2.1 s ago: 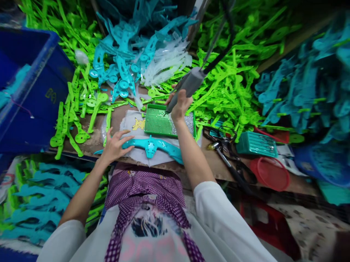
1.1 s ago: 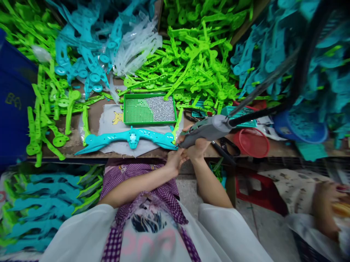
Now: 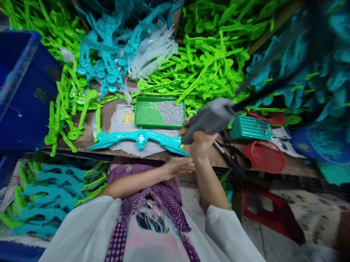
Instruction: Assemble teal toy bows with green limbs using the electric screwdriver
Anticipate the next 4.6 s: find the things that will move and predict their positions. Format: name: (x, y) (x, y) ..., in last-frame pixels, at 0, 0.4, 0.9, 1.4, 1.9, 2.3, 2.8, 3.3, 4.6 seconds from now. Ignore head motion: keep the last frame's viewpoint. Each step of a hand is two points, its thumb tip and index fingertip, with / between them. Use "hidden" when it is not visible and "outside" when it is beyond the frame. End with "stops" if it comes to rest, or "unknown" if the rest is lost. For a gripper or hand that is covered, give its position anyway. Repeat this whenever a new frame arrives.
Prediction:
grey electric screwdriver: (209, 120) (137, 65) stops
left hand: (194, 161)/(195, 163) (116, 158)/(112, 147) (121, 142)/(114, 131) (121, 142)/(117, 135) (121, 143)/(118, 138) (110, 134)/(109, 129) (118, 112)/(118, 108) (127, 141)/(129, 133) (127, 139)/(127, 131)
right hand: (194, 131)/(184, 127) (184, 117)/(187, 101) unknown

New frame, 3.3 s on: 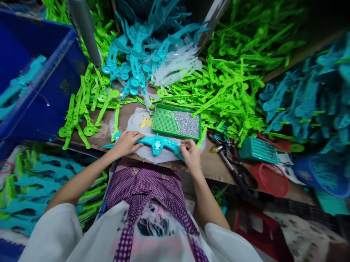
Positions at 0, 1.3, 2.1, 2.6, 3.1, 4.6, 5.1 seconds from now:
teal toy bow with green limbs: (157, 143) (163, 143) (167, 157) (163, 148) (161, 147) (160, 150) (156, 154)
right hand: (181, 145)/(181, 143) (184, 131)/(181, 132) (171, 159)/(176, 154) (175, 154)/(178, 147) (175, 153)/(174, 147) (173, 155)/(172, 149) (275, 229)/(293, 227)

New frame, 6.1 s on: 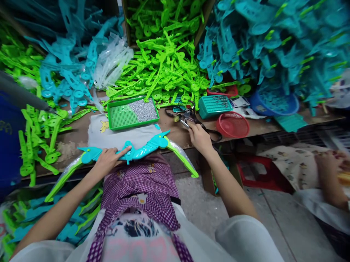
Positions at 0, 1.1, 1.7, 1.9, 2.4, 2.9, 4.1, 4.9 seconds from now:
teal toy bow with green limbs: (129, 152) (113, 133) (107, 129) (105, 128) (97, 132) (94, 130) (108, 130) (109, 129)
thin metal rod: hidden hidden hidden hidden hidden hidden (156, 152) (170, 132)
left hand: (124, 159)/(129, 148) (154, 142)/(156, 143) (145, 145)/(148, 139) (137, 146)/(140, 138) (121, 155)/(123, 149) (117, 158)/(121, 147) (139, 143)/(139, 141) (144, 141)/(142, 141)
right hand: (188, 130)/(186, 126) (178, 111)/(179, 118) (159, 89)/(152, 98) (169, 123)/(168, 127) (173, 123)/(171, 124) (202, 110)/(199, 112) (160, 155)/(156, 154) (175, 136)/(175, 136)

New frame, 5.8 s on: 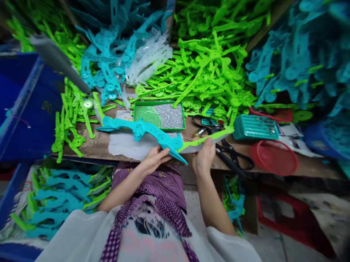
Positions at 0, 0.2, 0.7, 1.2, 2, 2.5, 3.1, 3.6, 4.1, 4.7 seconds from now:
teal toy bow with green limbs: (139, 130) (149, 134) (149, 132) (153, 140) (147, 145) (149, 142) (147, 146) (145, 152) (127, 157) (136, 156)
small hammer with black handle: (223, 156) (223, 156) (223, 156) (223, 156) (223, 156) (223, 156) (223, 156) (223, 156) (213, 144) (194, 167)
left hand: (167, 150)/(166, 147) (125, 146)/(120, 142) (110, 114)/(106, 114) (104, 127)/(99, 127) (89, 137)/(96, 136) (92, 135)/(94, 135) (92, 141)/(90, 138) (132, 153)/(146, 143) (119, 165)/(127, 155) (132, 165)/(140, 155)
right hand: (211, 138)/(203, 138) (228, 142)/(217, 142) (230, 144)/(225, 145) (230, 149)/(228, 148) (110, 153)/(111, 155) (124, 157)/(122, 156) (184, 158)/(187, 149) (183, 162)/(184, 155) (213, 147)/(214, 146) (193, 175)/(191, 165)

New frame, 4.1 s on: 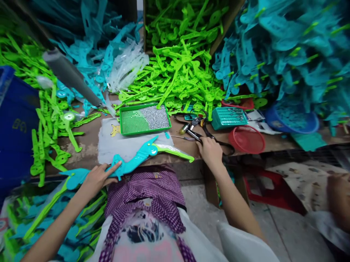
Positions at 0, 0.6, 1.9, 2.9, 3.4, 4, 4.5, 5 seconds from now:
teal toy bow with green limbs: (120, 166) (129, 163) (143, 150) (143, 148) (143, 148) (146, 138) (143, 143) (158, 151)
small hammer with black handle: (198, 138) (184, 163) (223, 162) (108, 168) (133, 174) (173, 150) (168, 159) (136, 168)
left hand: (112, 175)/(119, 163) (125, 173)/(132, 161) (142, 161)/(146, 148) (83, 178)/(84, 180) (83, 183)/(79, 179) (60, 151)/(59, 154) (74, 165)/(71, 168) (105, 181)/(105, 177)
right hand: (198, 141)/(199, 140) (185, 170)/(182, 161) (214, 169)/(220, 158) (118, 173)/(110, 167) (135, 177)/(135, 172) (166, 152)/(166, 147) (169, 163)/(169, 161) (138, 177)/(131, 168)

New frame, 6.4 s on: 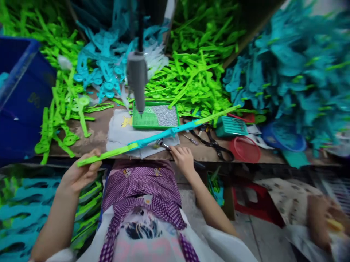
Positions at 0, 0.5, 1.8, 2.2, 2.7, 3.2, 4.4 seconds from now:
teal toy bow with green limbs: (164, 135) (175, 130) (157, 133) (162, 133) (160, 134) (157, 136) (154, 135)
small hammer with black handle: (175, 151) (182, 153) stops
left hand: (96, 152)/(99, 155) (100, 153)/(97, 155) (133, 144)/(122, 124) (165, 134)/(165, 131) (160, 138)/(161, 128) (138, 138)/(139, 125) (137, 134)/(131, 142)
right hand: (172, 152)/(170, 146) (189, 120)/(183, 116) (199, 139)/(195, 134) (243, 146)/(246, 140) (227, 139)/(224, 140) (226, 139)/(225, 143) (198, 141)/(197, 131)

